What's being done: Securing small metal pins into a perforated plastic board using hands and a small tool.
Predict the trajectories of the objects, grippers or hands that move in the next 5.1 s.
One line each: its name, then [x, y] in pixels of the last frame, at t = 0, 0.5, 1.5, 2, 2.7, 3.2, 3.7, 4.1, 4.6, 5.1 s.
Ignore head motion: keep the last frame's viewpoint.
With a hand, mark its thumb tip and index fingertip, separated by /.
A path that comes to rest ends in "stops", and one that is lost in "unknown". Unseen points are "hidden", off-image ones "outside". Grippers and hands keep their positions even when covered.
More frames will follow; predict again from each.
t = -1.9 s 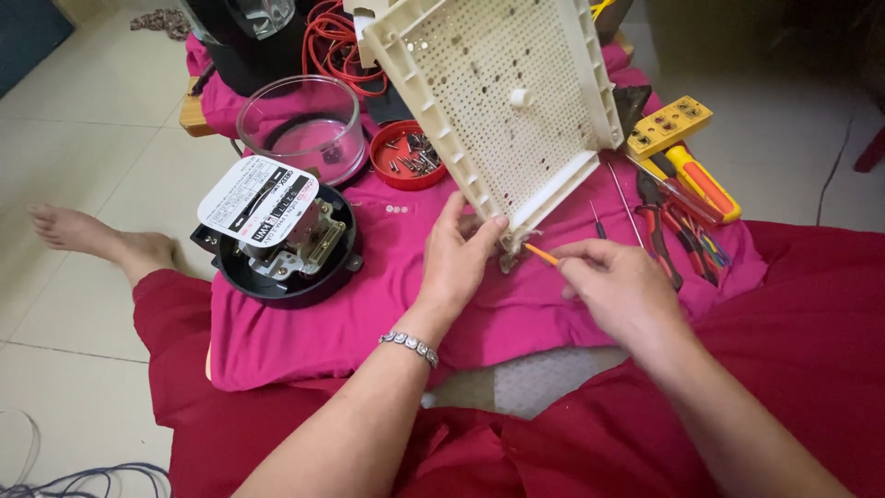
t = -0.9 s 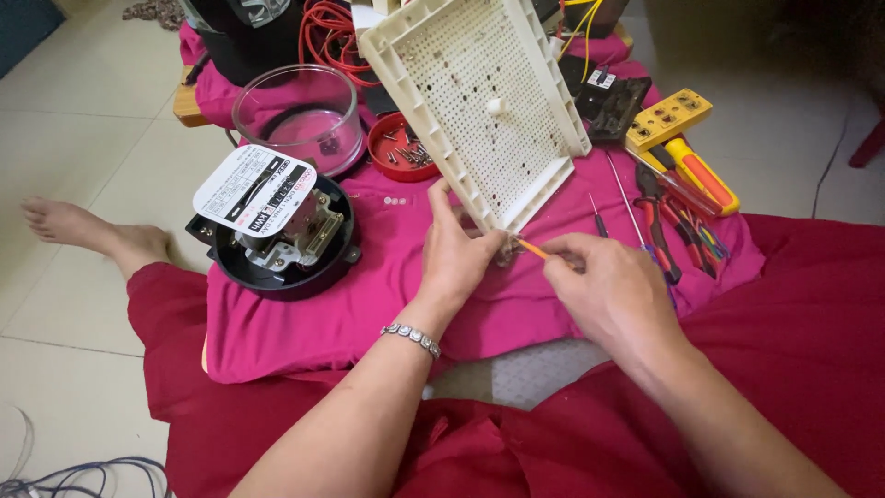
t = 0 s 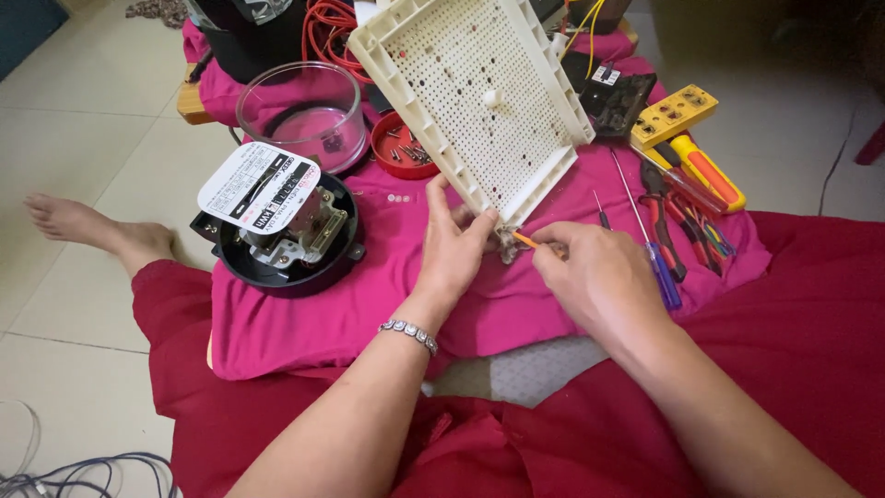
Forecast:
cream perforated plastic tray: [474, 102] [477, 99] [444, 96] [435, 92] [439, 97] [447, 98] [439, 96] [443, 96] [444, 94] [433, 100]
left hand: [489, 214]/[455, 176] [484, 217]/[450, 176] [492, 214]/[472, 198] [485, 205]/[467, 195] [486, 207]/[468, 197] [490, 211]/[471, 201] [483, 209]/[465, 197] stops
right hand: [544, 254]/[534, 246] [538, 265]/[528, 259] [525, 255]/[516, 248] [533, 252]/[523, 248] [537, 253]/[522, 246] [543, 253]/[533, 251] [548, 252]/[537, 244] [545, 255]/[536, 246] [542, 260]/[532, 248] [553, 258]/[539, 246]

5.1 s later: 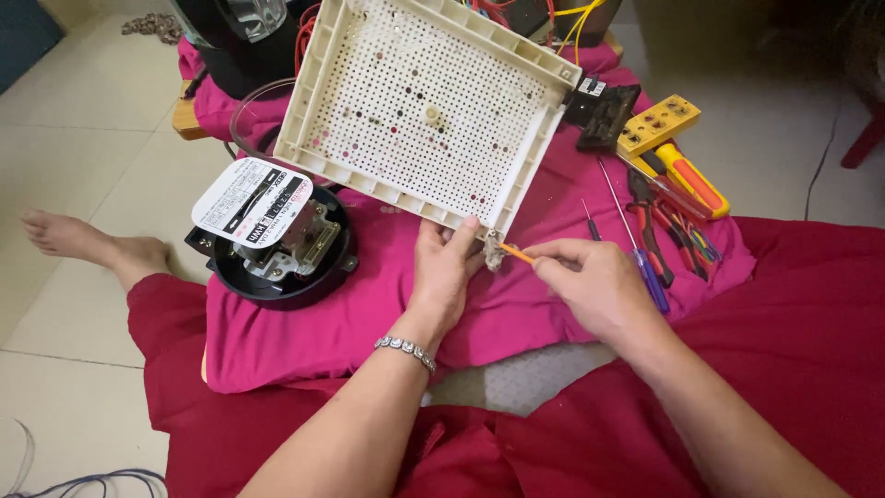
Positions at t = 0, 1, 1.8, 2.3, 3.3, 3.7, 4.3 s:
small orange screwdriver: [523, 256] [526, 251] [517, 253] [510, 255] [584, 214] [543, 235] [533, 234]
dirty off-white cloth wad: [494, 255] [498, 254] [499, 250] [489, 252] [549, 239] [514, 264] [503, 257]
right hand: [544, 271]/[531, 259] [544, 265]/[535, 255] [530, 264]/[524, 261] [529, 269]/[518, 259] [548, 235]/[553, 245] [519, 268]/[531, 268] [523, 258]/[523, 268]

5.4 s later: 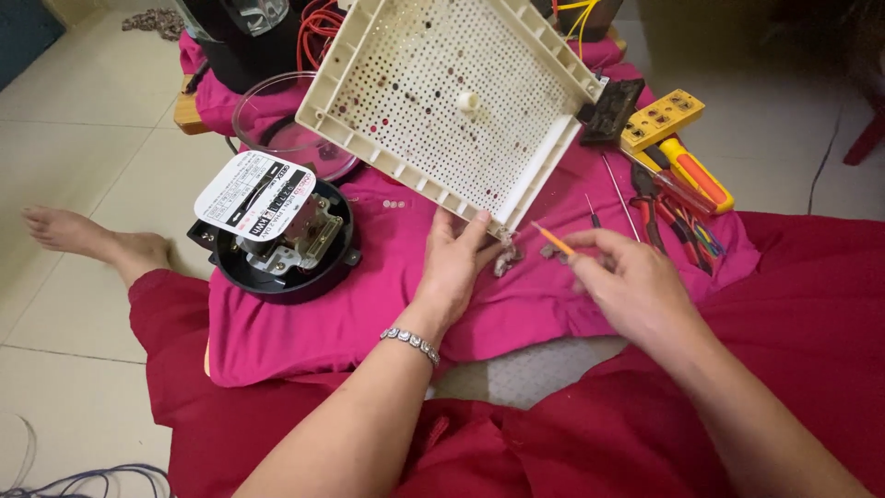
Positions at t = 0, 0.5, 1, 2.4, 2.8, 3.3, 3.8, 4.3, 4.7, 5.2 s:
cream perforated plastic tray: [449, 104] [449, 105] [470, 104] [467, 105] [467, 105] [479, 106] [471, 105] [476, 110] [475, 105] [482, 109]
small orange screwdriver: [559, 245] [535, 258] [525, 251] [532, 253] [528, 253] [511, 242] [515, 247] stops
left hand: [483, 212]/[465, 195] [483, 215]/[470, 199] [488, 219]/[477, 200] stops
right hand: [577, 267]/[566, 248] [551, 276]/[544, 260] [541, 265]/[529, 255] [547, 266]/[536, 255] [537, 265]/[529, 258] [526, 251]/[520, 262] [530, 258]/[522, 256] [533, 261]/[524, 264] [530, 256]/[519, 254] [537, 256]/[523, 258]

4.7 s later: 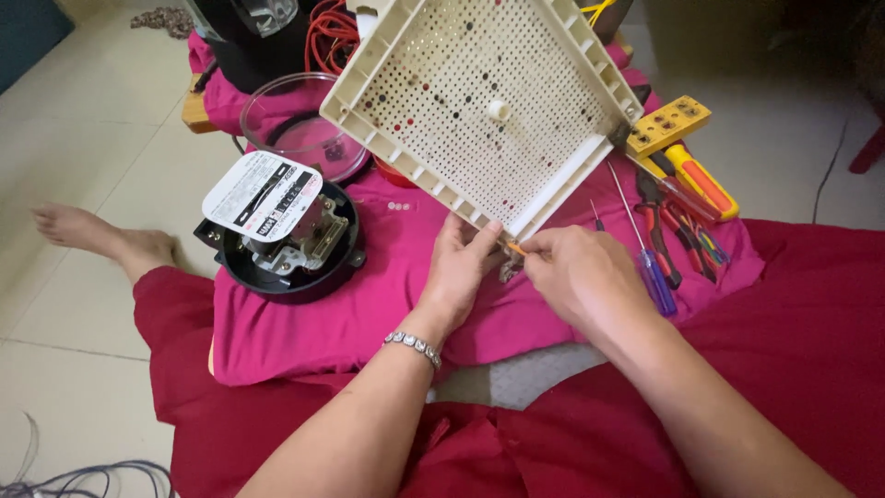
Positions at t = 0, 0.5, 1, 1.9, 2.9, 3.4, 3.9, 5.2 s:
cream perforated plastic tray: [481, 109] [488, 113] [488, 113] [478, 111] [440, 109] [425, 109] [433, 112] [472, 112]
small orange screwdriver: [519, 249] [522, 251] [520, 251] [526, 260] [609, 250] [556, 234] [589, 203] [595, 261]
dirty off-white cloth wad: [509, 266] [508, 267] [509, 267] [507, 270] [515, 265] [515, 265] [554, 216] [543, 272]
left hand: [493, 225]/[484, 207] [497, 226]/[486, 205] [495, 226]/[486, 206] [491, 226]/[480, 210] [479, 217]/[476, 205] [474, 213]/[459, 196] [485, 218]/[467, 200] [513, 229]/[501, 212]
right hand: [535, 260]/[523, 259] [542, 261]/[527, 262] [539, 259]/[529, 258] [546, 270]/[537, 266] [630, 259]/[624, 249] [531, 253]/[544, 267] [565, 212]/[589, 233] [612, 275]/[608, 269]

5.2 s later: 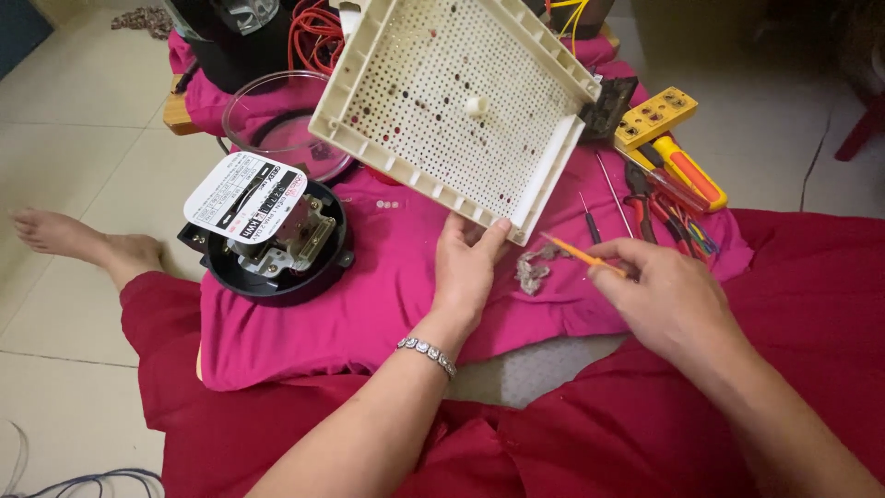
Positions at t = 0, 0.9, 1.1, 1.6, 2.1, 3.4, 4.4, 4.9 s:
cream perforated plastic tray: [458, 109] [438, 109] [438, 110] [445, 111] [485, 118] [444, 108] [470, 109] [484, 114]
small orange screwdriver: [585, 257] [560, 262] [567, 237] [559, 255] [541, 267] [543, 269] [540, 256] [558, 266]
dirty off-white cloth wad: [532, 270] [527, 245] [537, 215] [524, 236] [525, 252] [516, 237] [521, 245] [523, 249]
left hand: [501, 227]/[489, 210] [493, 225]/[472, 208] [494, 223]/[474, 205] [499, 224]/[480, 208] [504, 234]/[487, 216] [486, 225]/[467, 209] [496, 229]/[477, 210] [500, 233]/[484, 213]
right hand: [601, 271]/[597, 265] [587, 283]/[573, 274] [592, 259]/[580, 248] [578, 275]/[564, 257] [558, 283]/[547, 271] [549, 265]/[538, 268] [553, 270]/[541, 261] [580, 281]/[570, 274]

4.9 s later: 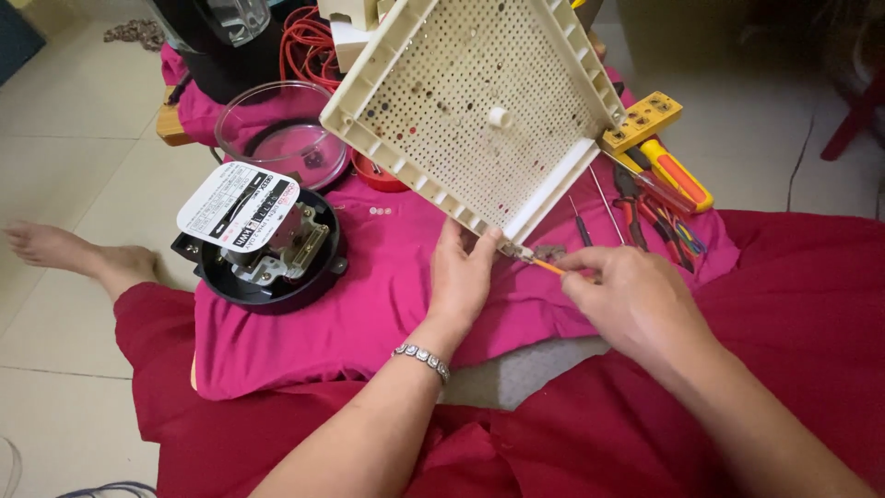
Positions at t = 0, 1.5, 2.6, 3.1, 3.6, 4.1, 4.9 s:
cream perforated plastic tray: [476, 118] [496, 118] [478, 117] [449, 114] [423, 132] [437, 115] [417, 136]
small orange screwdriver: [550, 267] [523, 261] [534, 267] [530, 258] [526, 247] [520, 257] [542, 231]
dirty off-white cloth wad: [516, 250] [508, 253] [511, 255] [508, 251] [509, 249] [497, 259] [517, 238]
left hand: [493, 236]/[476, 216] [502, 241]/[486, 220] [499, 239]/[476, 212] [483, 228]/[462, 211] [476, 223]/[458, 213] [473, 223]/[456, 208] [464, 222]/[448, 211]
right hand: [572, 282]/[562, 275] [544, 275]/[534, 269] [554, 275]/[542, 273] [549, 271]/[538, 265] [541, 257]/[531, 257] [538, 261]/[527, 259] [561, 253]/[549, 236]

